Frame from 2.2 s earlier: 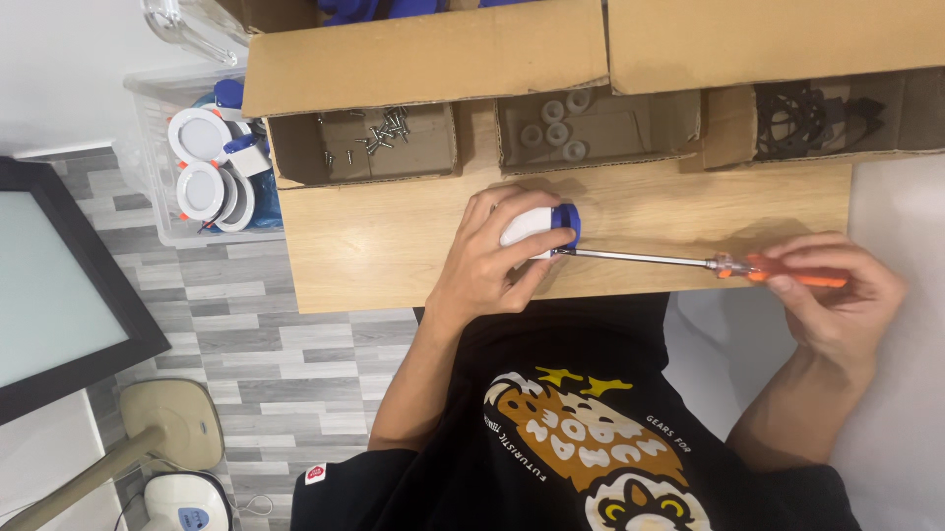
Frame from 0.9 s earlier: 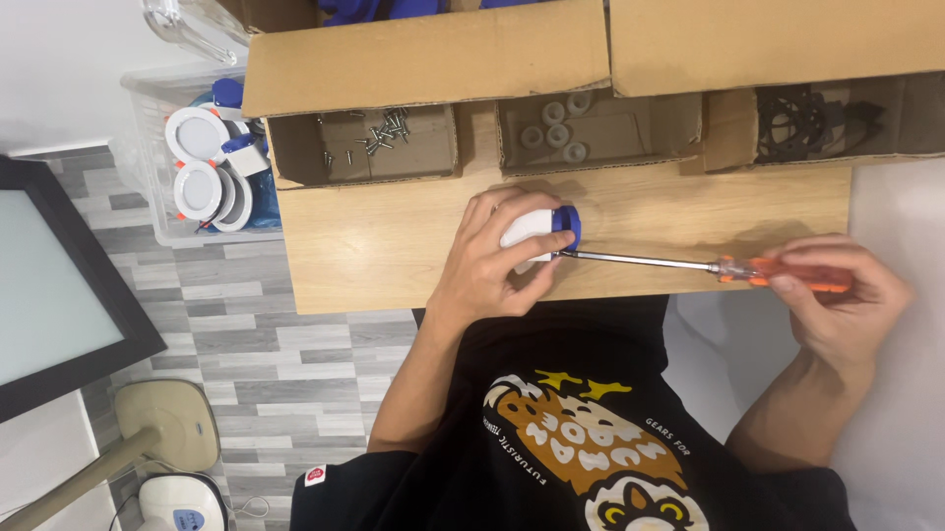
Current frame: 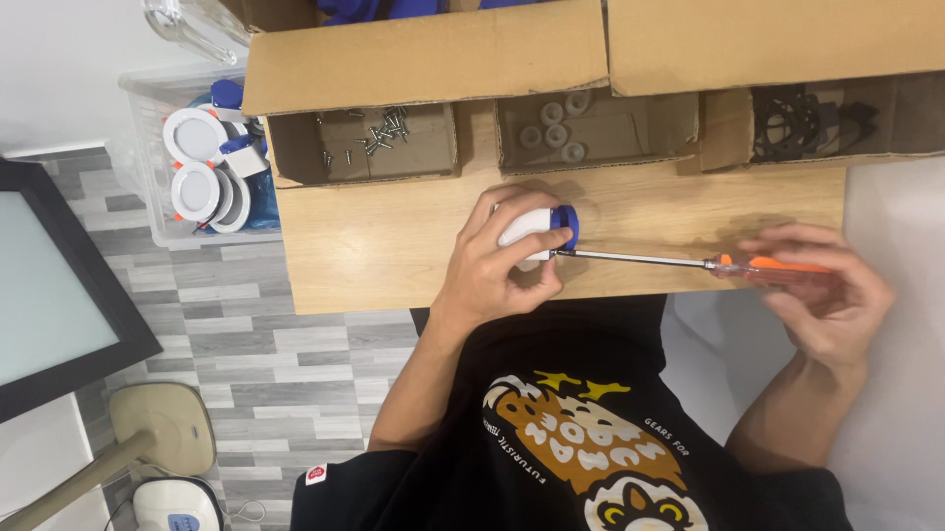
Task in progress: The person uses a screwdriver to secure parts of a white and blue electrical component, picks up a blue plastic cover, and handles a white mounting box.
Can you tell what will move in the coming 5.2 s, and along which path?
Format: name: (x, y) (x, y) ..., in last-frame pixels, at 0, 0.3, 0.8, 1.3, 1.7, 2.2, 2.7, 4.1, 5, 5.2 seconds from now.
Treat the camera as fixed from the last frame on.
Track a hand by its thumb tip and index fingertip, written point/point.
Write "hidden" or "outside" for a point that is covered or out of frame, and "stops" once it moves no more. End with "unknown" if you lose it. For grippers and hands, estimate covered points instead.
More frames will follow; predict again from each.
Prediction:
orange-handled screwdriver: (709, 263) (710, 266) (708, 263) (708, 260) (712, 265) (720, 268) (726, 270) (729, 250) (736, 255) (741, 257)
left hand: (550, 249)/(567, 236) (547, 248)/(566, 233) (549, 248)/(566, 236) (550, 248)/(568, 236) (553, 248)/(566, 236) (560, 243)/(565, 236) (567, 255)/(561, 243) (530, 446)/(543, 429) (503, 321)/(496, 302) (545, 288)/(503, 209)
right hand: (766, 298)/(780, 255) (768, 268)/(771, 256) (786, 246)/(766, 244) (756, 280)/(782, 261) (764, 278)/(773, 267) (777, 293)/(794, 282) (790, 296)/(810, 286) (797, 280)/(812, 269) (808, 286)/(837, 265) (841, 276)/(854, 257)

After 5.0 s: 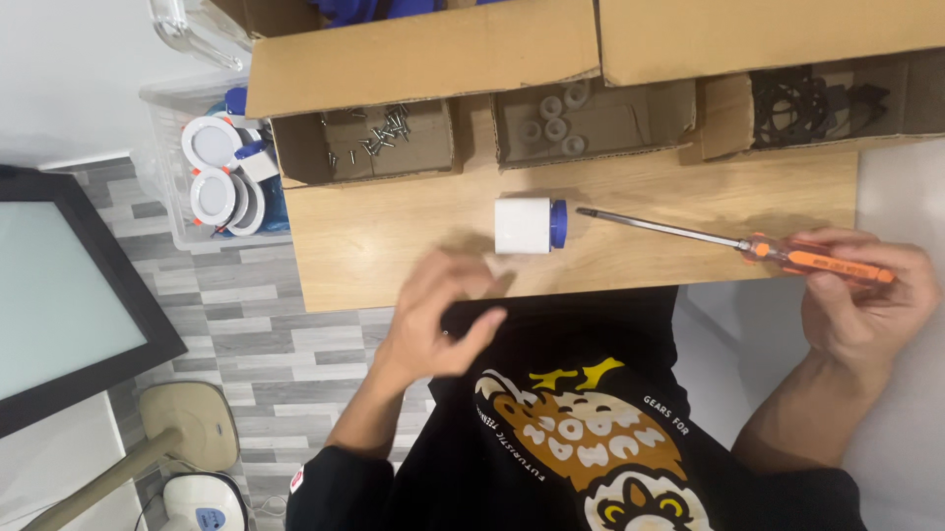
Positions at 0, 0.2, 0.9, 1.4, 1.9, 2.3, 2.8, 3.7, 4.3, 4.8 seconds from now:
orange-handled screwdriver: (741, 245) (746, 246) (748, 254) (734, 258) (724, 256) (712, 264) (713, 263) (711, 263) (716, 267) (708, 265)
left hand: (500, 313)/(493, 295) (542, 280)/(497, 202) (566, 251)/(543, 225) (566, 257)/(562, 234) (568, 259)/(561, 245) (564, 257)/(562, 244) stops
right hand: (816, 274)/(846, 252) (849, 262)/(864, 244) (869, 266)/(861, 240) (831, 269)/(833, 242) (823, 246)/(813, 238) (780, 250)/(787, 255) (766, 281)/(795, 262) (765, 282)/(797, 263) (779, 274)/(797, 262) (779, 240)/(762, 246)

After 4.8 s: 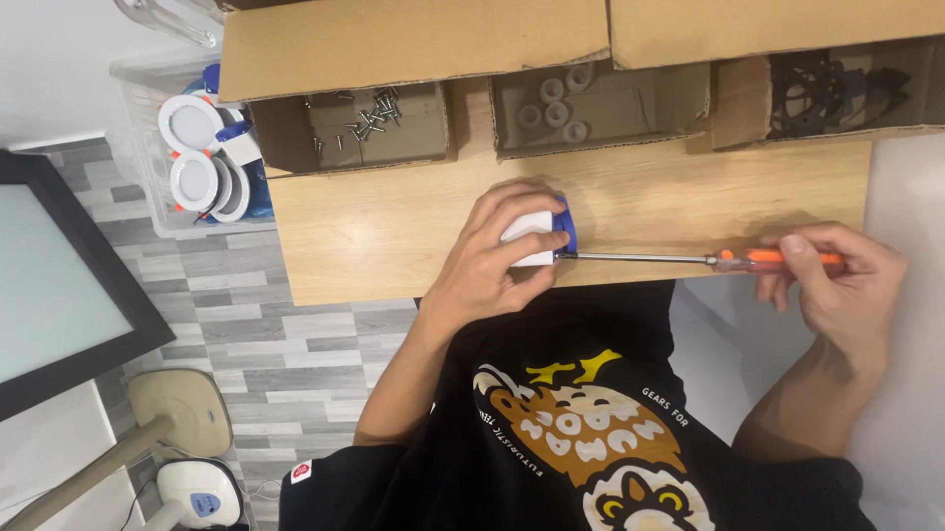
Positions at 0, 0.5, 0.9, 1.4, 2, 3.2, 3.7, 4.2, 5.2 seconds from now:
orange-handled screwdriver: (712, 260) (715, 258) (711, 261) (712, 258) (714, 254) (712, 257) (717, 259) (734, 266) (715, 208)
left hand: (561, 253)/(565, 244) (563, 254)/(564, 243) (558, 253)/(564, 242) (557, 252)/(562, 242) (558, 255)/(561, 244) (555, 253)/(558, 244) (556, 255)/(557, 247) (569, 258)/(562, 247) (493, 200)/(461, 214)
right hand: (786, 235)/(769, 241) (770, 280)/(804, 255) (774, 263)/(780, 244) (790, 233)/(770, 235) (784, 266)/(781, 221) (774, 262)/(792, 242) (785, 248)/(782, 237) (814, 268)/(820, 258) (774, 214)/(788, 213)

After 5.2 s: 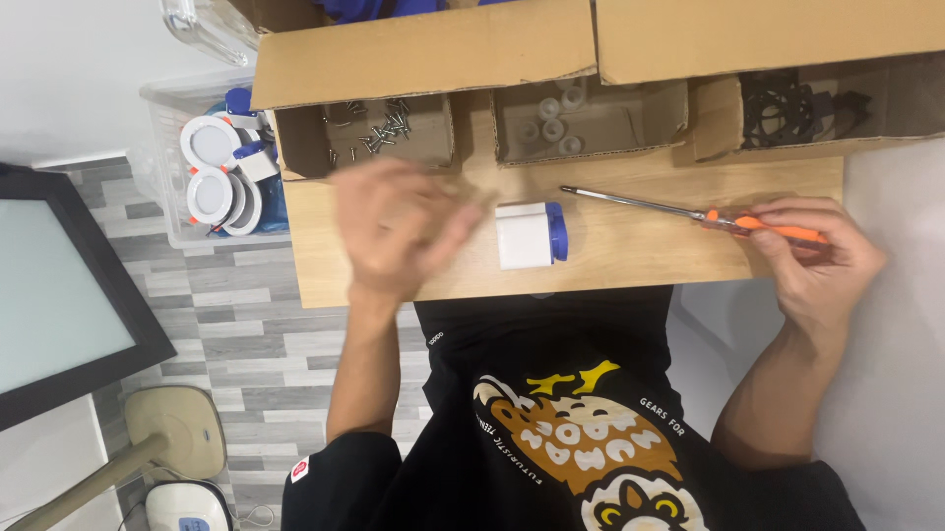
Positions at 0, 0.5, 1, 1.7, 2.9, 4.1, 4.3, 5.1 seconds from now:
orange-handled screwdriver: (698, 215) (678, 211) (675, 206) (674, 201) (674, 201) (665, 206) (671, 209) (717, 139)
white mounting box: (523, 236) (536, 242) (551, 240) (559, 225) stops
blue flip-lid socket cover: (557, 232) (561, 240) (559, 234) (574, 272) (484, 311) outside outside hidden
left hand: (490, 197)/(461, 210) (571, 262)/(569, 205) (578, 266)/(571, 204) (591, 316)/(594, 264) (507, 381)/(443, 297) outside (125, 522)/outside unknown
right hand: (753, 220)/(767, 220) (710, 226)/(728, 226) (704, 223)/(723, 225) (673, 254)/(678, 246) (729, 251)/(726, 252) (628, 204)/(621, 194) (651, 214)/(643, 194) (758, 107)/(740, 119)

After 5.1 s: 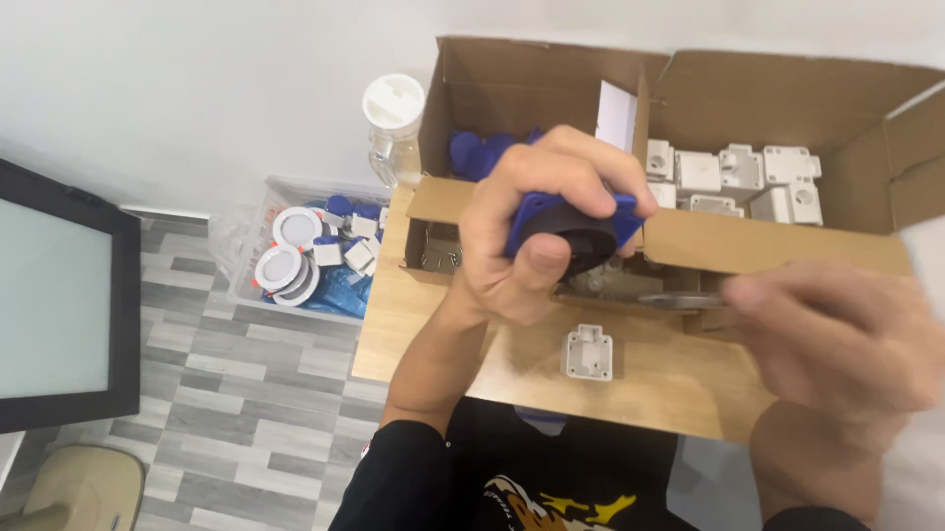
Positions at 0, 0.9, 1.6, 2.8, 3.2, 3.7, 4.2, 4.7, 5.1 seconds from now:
orange-handled screwdriver: (723, 302) (701, 244) (691, 231) (673, 249) (750, 243) (691, 271) (726, 253) (690, 255) (675, 252)
blue flip-lid socket cover: (573, 230) (577, 194) (556, 189) (566, 183) (564, 232) (582, 215) (582, 183) (585, 173) (577, 187)
left hand: (547, 240)/(603, 205) (600, 160)/(625, 176) (547, 154)/(568, 168) (612, 179)/(611, 168) (554, 187)/(601, 211) (579, 178)/(605, 188) (567, 132)/(606, 152) (577, 125)/(603, 145) (585, 134)/(598, 174)
right hand: (749, 285)/(739, 289) (745, 212)/(676, 226) (689, 223)/(667, 200) (669, 244)/(636, 251) (743, 238)/(729, 207) (707, 242)/(671, 251) (721, 227)/(680, 228) (673, 242)/(669, 223) (669, 237)/(651, 227)

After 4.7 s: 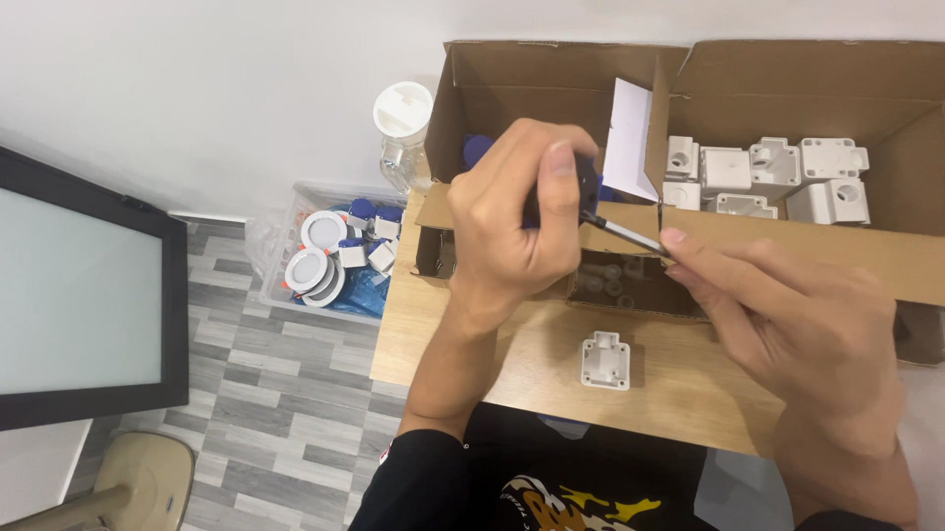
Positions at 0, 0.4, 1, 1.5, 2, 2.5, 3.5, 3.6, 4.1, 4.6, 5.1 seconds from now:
orange-handled screwdriver: (701, 268) (685, 266) (669, 323) (811, 293) (811, 261) (774, 275) (796, 299) (797, 309) (790, 305) (841, 328) (809, 346)
blue flip-lid socket cover: (570, 195) (563, 209) (563, 258) (470, 199) (563, 116) (634, 173) (700, 202) (700, 211) (705, 222) (699, 250) (675, 255)
left hand: (555, 149)/(592, 164) (565, 158)/(588, 193) (540, 273)/(586, 236) (355, 172)/(480, 165) (579, 157)/(573, 56) (591, 127)/(688, 130) (670, 175)/(739, 124) (673, 179)/(748, 135) (714, 227)/(752, 154) (682, 205)/(753, 219) (662, 217)/(719, 225)
right hand: (682, 256)/(675, 237) (678, 250)/(655, 241) (658, 328)/(604, 330) (788, 289)/(763, 253) (801, 254)/(781, 224) (748, 268)/(739, 241) (682, 266)/(771, 204) (689, 255)/(770, 201) (695, 253)/(747, 201) (743, 308)/(730, 246) (746, 305)/(715, 245)

